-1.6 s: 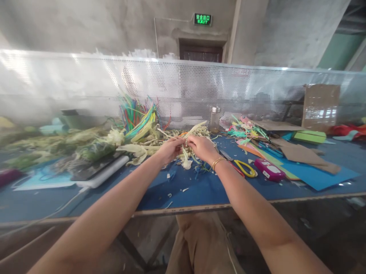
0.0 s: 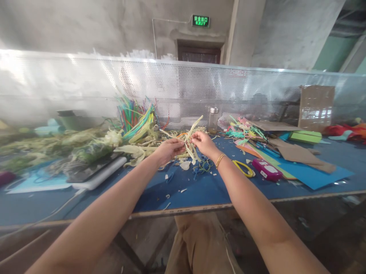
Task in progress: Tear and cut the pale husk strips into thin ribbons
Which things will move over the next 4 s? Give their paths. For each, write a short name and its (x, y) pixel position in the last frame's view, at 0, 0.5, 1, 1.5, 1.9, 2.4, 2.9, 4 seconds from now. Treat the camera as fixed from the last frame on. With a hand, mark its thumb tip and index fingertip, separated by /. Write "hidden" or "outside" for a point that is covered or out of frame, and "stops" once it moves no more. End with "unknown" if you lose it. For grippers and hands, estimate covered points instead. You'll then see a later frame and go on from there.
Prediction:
twisted pale husk strand: (188, 141) (188, 140) (187, 139) (189, 142) (185, 149) (182, 151) (177, 151) hidden
left hand: (185, 145)/(184, 145) (186, 145)/(183, 147) (184, 146)/(183, 145) (185, 155)/(185, 156) (186, 164)/(187, 167) (180, 155)/(181, 157) (136, 135)/(132, 133) (183, 139)/(182, 139)
right hand: (191, 140)/(191, 140) (186, 139)/(191, 145) (191, 134)/(192, 139) (197, 141)/(198, 140) (188, 156)/(188, 161) (186, 155)/(186, 155) (179, 154)/(178, 153) (187, 145)/(186, 141)

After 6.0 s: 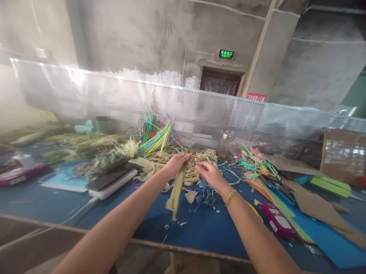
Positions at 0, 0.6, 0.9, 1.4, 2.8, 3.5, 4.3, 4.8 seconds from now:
wide pale corn husk leaf: (178, 186) (178, 211) (183, 215) (191, 198) (205, 160) (200, 160) (187, 160) (190, 160)
left hand: (192, 155)/(193, 159) (204, 176)/(201, 183) (208, 176)/(200, 190) (187, 154)/(189, 155) (207, 174)/(202, 169) (198, 168)/(194, 168) (185, 163)/(185, 163) (191, 165)/(188, 164)
right hand: (195, 168)/(194, 166) (206, 151)/(208, 160) unknown

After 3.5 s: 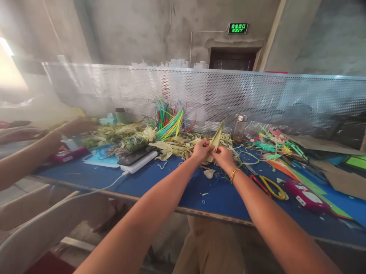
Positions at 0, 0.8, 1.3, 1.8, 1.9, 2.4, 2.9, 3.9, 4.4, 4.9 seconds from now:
wide pale corn husk leaf: (216, 139) (202, 140) (205, 140) (197, 138) (187, 136) (214, 142) (214, 143) (223, 143) (229, 142) (229, 138)
thin torn husk ribbon: hidden (213, 141) (216, 138) (255, 134) (268, 132) hidden hidden hidden hidden hidden
left hand: (215, 146)/(210, 147) (200, 143)/(201, 144) (206, 145)/(204, 144) (195, 137)/(190, 140) (191, 136)/(186, 140) (215, 149)/(209, 143) (214, 150)/(210, 144) (195, 135)/(198, 137) (201, 134)/(198, 136) (221, 151)/(218, 156)
right hand: (210, 151)/(212, 153) (214, 148)/(213, 151) (218, 145)/(216, 147) unknown

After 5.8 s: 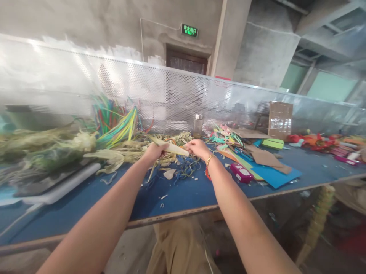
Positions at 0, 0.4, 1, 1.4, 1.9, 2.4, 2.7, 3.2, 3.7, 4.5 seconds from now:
wide pale corn husk leaf: (170, 148) (173, 143) (166, 136) (165, 132) (170, 134) (170, 134) (168, 136) (176, 151) (170, 148) (163, 148)
red and yellow scissors: (209, 172) (213, 173) (225, 167) (204, 171) (186, 161) (195, 162) (200, 163) (211, 177) (222, 174) (222, 174)
left hand: (169, 145)/(167, 149) (171, 142)/(170, 145) (167, 135)/(166, 134) (165, 133)/(163, 132) (169, 134)/(168, 136) (171, 135)/(169, 137) (171, 137)/(170, 138) (181, 152)/(176, 151) (167, 139)/(162, 141) (150, 135)/(147, 140)
right hand: (188, 147)/(188, 150) (217, 174)/(216, 170) (225, 169)/(223, 165) (201, 179)/(197, 162) (175, 156)/(182, 150) unknown

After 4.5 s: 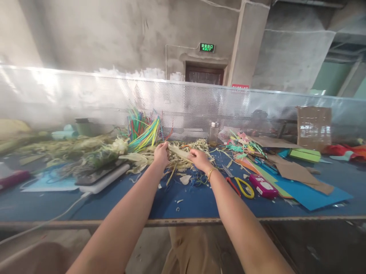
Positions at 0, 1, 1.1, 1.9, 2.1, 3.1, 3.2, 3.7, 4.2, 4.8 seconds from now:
wide pale corn husk leaf: (180, 153) (191, 149) (187, 148) (190, 152) (188, 152) (192, 150) (192, 150) (206, 146) (218, 147) (194, 151)
left hand: (169, 141)/(167, 146) (189, 150)/(185, 151) (194, 154)/(190, 155) (189, 159)/(187, 150) (187, 157)/(186, 151) (191, 155)/(187, 158) (192, 156)/(188, 158) (184, 146)/(181, 147) unknown
right hand: (188, 157)/(191, 159) (194, 154)/(196, 151) (191, 154)/(193, 151) (191, 155)/(190, 155) (190, 155)/(190, 155) (190, 156)/(191, 158) (191, 156)/(192, 158) (209, 149)/(208, 150) (214, 146)/(213, 148) (193, 152)/(194, 152)

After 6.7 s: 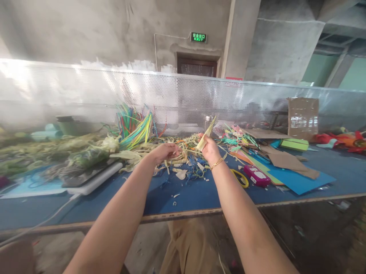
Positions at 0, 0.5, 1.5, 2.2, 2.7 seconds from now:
wide pale corn husk leaf: (206, 135) (196, 141) (193, 141) (195, 141) (203, 137)
thin torn husk ribbon: (184, 148) (167, 137) hidden hidden hidden
left hand: (179, 150)/(179, 151) (167, 144)/(165, 144) unknown
right hand: (204, 136)/(202, 135) (196, 142)/(196, 145) (192, 141)/(187, 140) (193, 142)/(188, 140) (200, 139)/(198, 137)

